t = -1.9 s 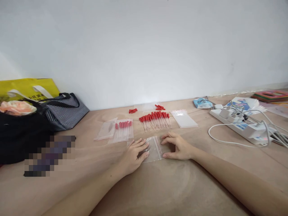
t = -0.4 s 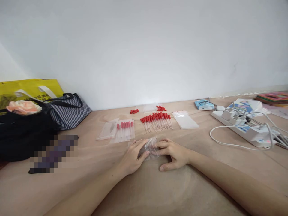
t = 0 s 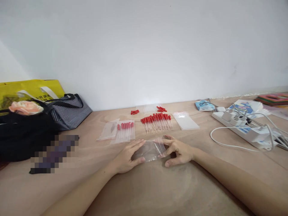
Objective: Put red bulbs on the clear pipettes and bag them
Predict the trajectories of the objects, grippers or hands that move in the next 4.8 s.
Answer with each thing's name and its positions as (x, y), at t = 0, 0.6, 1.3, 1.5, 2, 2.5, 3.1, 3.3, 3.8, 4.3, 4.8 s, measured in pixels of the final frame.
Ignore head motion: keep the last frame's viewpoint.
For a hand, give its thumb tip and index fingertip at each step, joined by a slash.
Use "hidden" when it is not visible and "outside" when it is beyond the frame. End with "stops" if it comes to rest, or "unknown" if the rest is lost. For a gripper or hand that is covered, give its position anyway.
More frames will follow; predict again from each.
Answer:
pipette with red bulb: (171, 122) (171, 122) (169, 123) (169, 119) (173, 133) (155, 146) (153, 148) stops
pipette with red bulb: hidden hidden hidden hidden hidden hidden hidden (170, 122) (170, 122) (171, 118) (176, 134)
left hand: (145, 159)/(147, 142) (144, 154)/(149, 146) (144, 155)/(148, 146) (144, 155)/(148, 146) (145, 154)/(148, 145) (146, 157)/(148, 145) (144, 156)/(147, 148) (144, 155)/(142, 152) (141, 152)/(139, 153) (142, 152)/(138, 154) (143, 152)/(144, 147)

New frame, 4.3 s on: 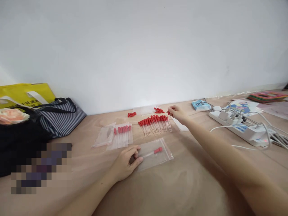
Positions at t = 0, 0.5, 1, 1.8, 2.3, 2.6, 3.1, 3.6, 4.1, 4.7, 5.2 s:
pipette with red bulb: (170, 120) (176, 137) (156, 149) (153, 151) stops
pipette with red bulb: hidden hidden hidden hidden (167, 123) (165, 120) (174, 135) (159, 144) (151, 150) stops
pipette with red bulb: hidden hidden hidden hidden hidden hidden hidden hidden hidden (163, 126) (161, 120)
left hand: (141, 158)/(137, 161) (142, 158)/(143, 153) (142, 158)/(145, 151) (143, 158)/(145, 150) (142, 159)/(147, 153) (142, 159)/(147, 153) (142, 159)/(148, 151) (142, 158)/(146, 144) (142, 158)/(146, 145) (142, 159)/(148, 150) (141, 157)/(147, 150)
right hand: (168, 109)/(168, 112) (182, 127)/(183, 131) (164, 143)/(166, 144) (161, 145)/(161, 148) (162, 117)/(162, 116) (165, 112)/(166, 113) (180, 126)/(182, 128) (164, 140)/(166, 138) (158, 142)/(161, 144) (160, 119)/(159, 120) (160, 112)/(160, 114)

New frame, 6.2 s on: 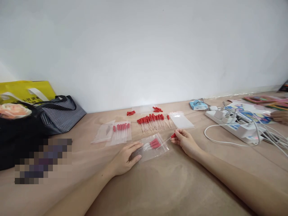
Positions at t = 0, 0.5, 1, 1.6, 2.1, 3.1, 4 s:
pipette with red bulb: (168, 140) (156, 147) (155, 149) (153, 152) (152, 151) (151, 149) (151, 149)
pipette with red bulb: (170, 122) (170, 122) (170, 122) (170, 122) (170, 122) hidden (163, 143)
right hand: (173, 130)/(175, 133) (165, 143)/(166, 143) (164, 148)/(162, 145) (163, 153)/(163, 151) (160, 150)/(161, 150) unknown

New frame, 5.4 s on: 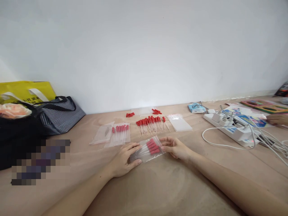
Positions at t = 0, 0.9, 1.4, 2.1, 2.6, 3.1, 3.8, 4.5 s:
clear zip bag: (147, 150) (143, 150) (117, 135) (115, 137) stops
clear zip bag: (102, 134) (102, 134) (102, 134) (101, 121) (159, 175) (150, 167) (148, 151) (146, 151)
left hand: (140, 161)/(143, 148) (149, 146)/(144, 142) (118, 127)/(110, 127) (96, 128)/(97, 125) (143, 164)/(152, 176) (150, 167)/(152, 155) (149, 160)/(152, 150) (152, 157)/(153, 144)
right hand: (160, 149)/(160, 142) (161, 148)/(163, 141) (162, 147)/(163, 141) (162, 148)/(162, 142) (160, 155)/(154, 151) (158, 163)/(152, 151) (160, 153)/(156, 145) (160, 153)/(159, 148)

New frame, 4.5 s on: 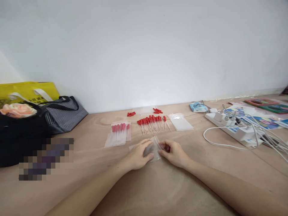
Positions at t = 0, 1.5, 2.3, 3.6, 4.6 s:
pipette with red bulb: hidden (170, 123) (171, 133) (149, 150) (150, 151)
left hand: (153, 156)/(153, 144) (143, 158)/(145, 144) (143, 158)/(145, 145) (143, 158)/(147, 147) (141, 159)/(144, 151)
right hand: (160, 152)/(159, 147) (167, 122)/(169, 119) (170, 130)/(175, 123) (160, 144)/(158, 138) unknown

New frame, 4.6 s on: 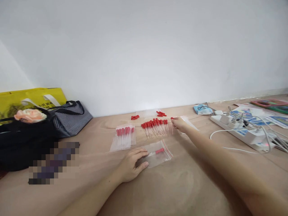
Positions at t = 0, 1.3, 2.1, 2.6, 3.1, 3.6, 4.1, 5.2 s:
pipette with red bulb: hidden hidden hidden (175, 132) (160, 145) (155, 150) stops
pipette with red bulb: hidden hidden hidden (168, 126) (168, 126) (168, 126) (165, 126) (161, 145)
left hand: (147, 163)/(150, 155) (148, 162)/(150, 150) (147, 163)/(150, 153) (147, 162)/(151, 152) (147, 161)/(150, 148) (147, 161)/(150, 150) (148, 162)/(151, 152) (148, 162)/(150, 148)

